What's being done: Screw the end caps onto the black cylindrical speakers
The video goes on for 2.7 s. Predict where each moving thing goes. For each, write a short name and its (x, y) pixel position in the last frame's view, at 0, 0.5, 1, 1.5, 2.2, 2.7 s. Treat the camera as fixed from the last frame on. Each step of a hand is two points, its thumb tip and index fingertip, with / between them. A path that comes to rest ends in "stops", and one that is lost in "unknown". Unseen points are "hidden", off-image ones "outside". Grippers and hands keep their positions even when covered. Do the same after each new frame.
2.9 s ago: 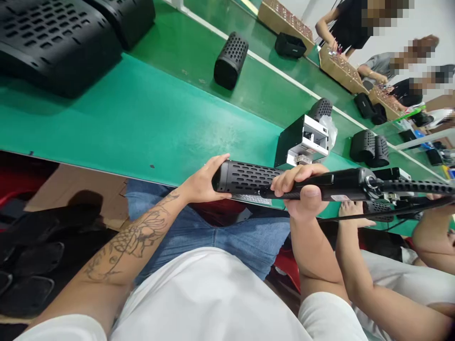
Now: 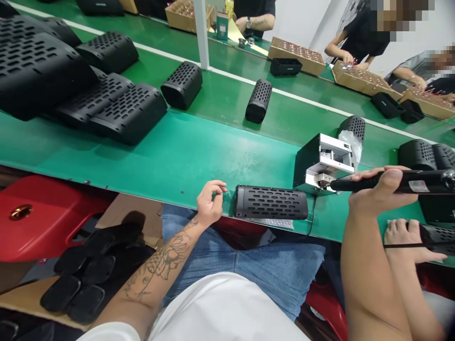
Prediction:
black electric screwdriver: (387, 182) (396, 180) (385, 172) (419, 235) (291, 208) (294, 255)
black cylindrical speaker: (270, 203) (270, 203) (269, 202) (270, 203) (260, 200) (265, 203)
left hand: (218, 191)/(220, 196) (223, 192)/(222, 195) (242, 217)/(242, 186) (247, 217)/(247, 183) (249, 218)/(247, 184) (244, 225)/(247, 218)
right hand: (392, 170)/(384, 172) (402, 166)/(393, 167) (384, 156)/(374, 163) (451, 242)/(385, 214) (255, 228)/(255, 203) (319, 305)/(289, 253)

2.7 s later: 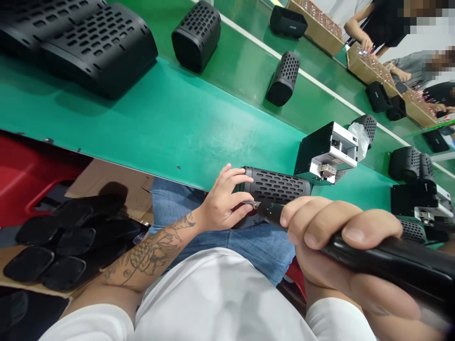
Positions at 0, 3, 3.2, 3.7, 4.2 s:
black electric screwdriver: (363, 251) (397, 210) (414, 175) (392, 172) (433, 240)
black cylindrical speaker: (274, 187) (287, 69) stops
black cylindrical speaker: (197, 35) (232, 19) (223, 69) (270, 189) (272, 189)
left hand: (248, 207)/(251, 201) (226, 35)/(209, 58) (211, 111)/(174, 74) (239, 199)/(246, 169) (243, 201)/(247, 169)
right hand: (428, 315)/(347, 247) (417, 226)/(392, 191) (433, 171)/(403, 161) (414, 167)/(381, 159) outside/(394, 218)

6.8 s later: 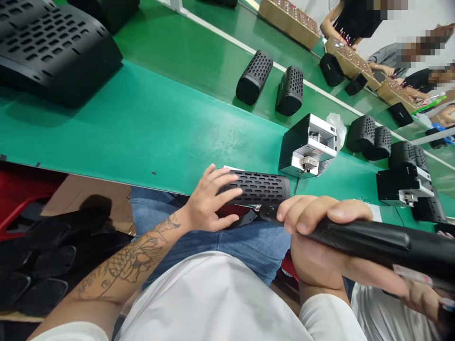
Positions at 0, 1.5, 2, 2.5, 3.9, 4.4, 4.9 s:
black electric screwdriver: (363, 242) (353, 282) hidden hidden (367, 157) (350, 199) (279, 191)
black cylindrical speaker: (255, 189) (255, 186) (255, 187) (253, 187) (251, 186) (250, 187) (246, 185)
left hand: (236, 214)/(242, 190) (242, 219)/(249, 222) (241, 220)/(251, 217) (225, 203)/(233, 172) (226, 198)/(233, 168) (229, 201)/(234, 169) (231, 203)/(235, 170)
right hand: (411, 284)/(331, 220) (336, 310)/(336, 273) unknown

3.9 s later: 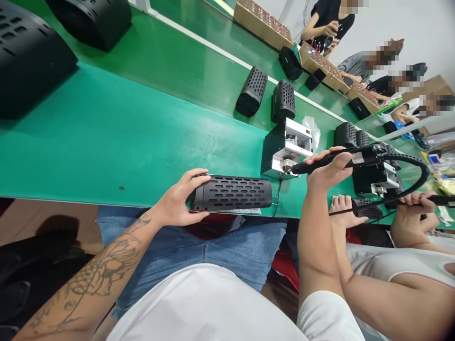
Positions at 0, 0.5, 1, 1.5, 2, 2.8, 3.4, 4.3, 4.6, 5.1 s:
black electric screwdriver: (338, 159) (307, 219) (243, 209) (313, 168) (345, 149) (350, 217) (330, 208) (351, 169) (334, 158) (328, 213)
left hand: (206, 208)/(210, 177) (210, 212)/(211, 178) (212, 214)/(213, 179) (213, 212)/(212, 180) (223, 257)/(243, 247) (236, 205)/(250, 179) (238, 205)/(250, 178) (242, 206)/(251, 177) (229, 207)/(237, 177) (211, 210)/(206, 170)
right hand: (354, 148)/(329, 150) (339, 259)/(274, 198) (225, 275)/(203, 215) unknown

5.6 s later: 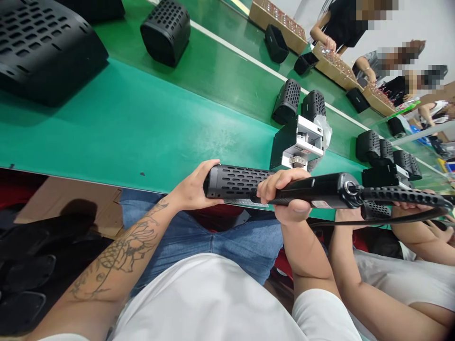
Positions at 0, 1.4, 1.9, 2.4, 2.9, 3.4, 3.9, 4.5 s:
black electric screwdriver: (311, 190) (328, 191) (287, 182) (259, 176) (363, 154) (367, 161) (351, 171) (316, 190)
black cylindrical speaker: (242, 184) (241, 185) (237, 183) (233, 182) (247, 81) (261, 71) (260, 74) (260, 74)
black cylindrical speaker: (166, 31) (166, 31) (166, 31) (166, 31) (166, 31) (166, 31) (213, 26) (195, 32)
right hand: (298, 209)/(279, 191) (329, 230)/(283, 179) unknown

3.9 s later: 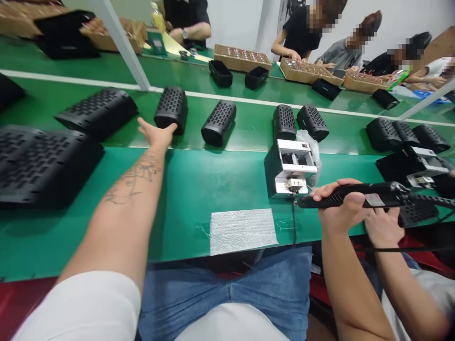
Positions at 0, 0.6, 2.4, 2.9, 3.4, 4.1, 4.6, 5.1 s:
black electric screwdriver: (350, 197) (319, 226) (331, 197) (316, 210) (330, 217) (383, 241) (349, 261) (346, 264)
black cylindrical speaker: (171, 109) (171, 115) (242, 233) (242, 233) (240, 233) (243, 229) stops
left hand: (179, 122)/(151, 111) (176, 129)/(148, 120) (187, 233)/(190, 237) (195, 253)/(195, 226) (215, 262)/(205, 224) (224, 252)/(209, 219) stops
right hand: (357, 192)/(339, 185) (329, 224)/(311, 215) (355, 184)/(335, 185) (327, 195)/(311, 203) unknown

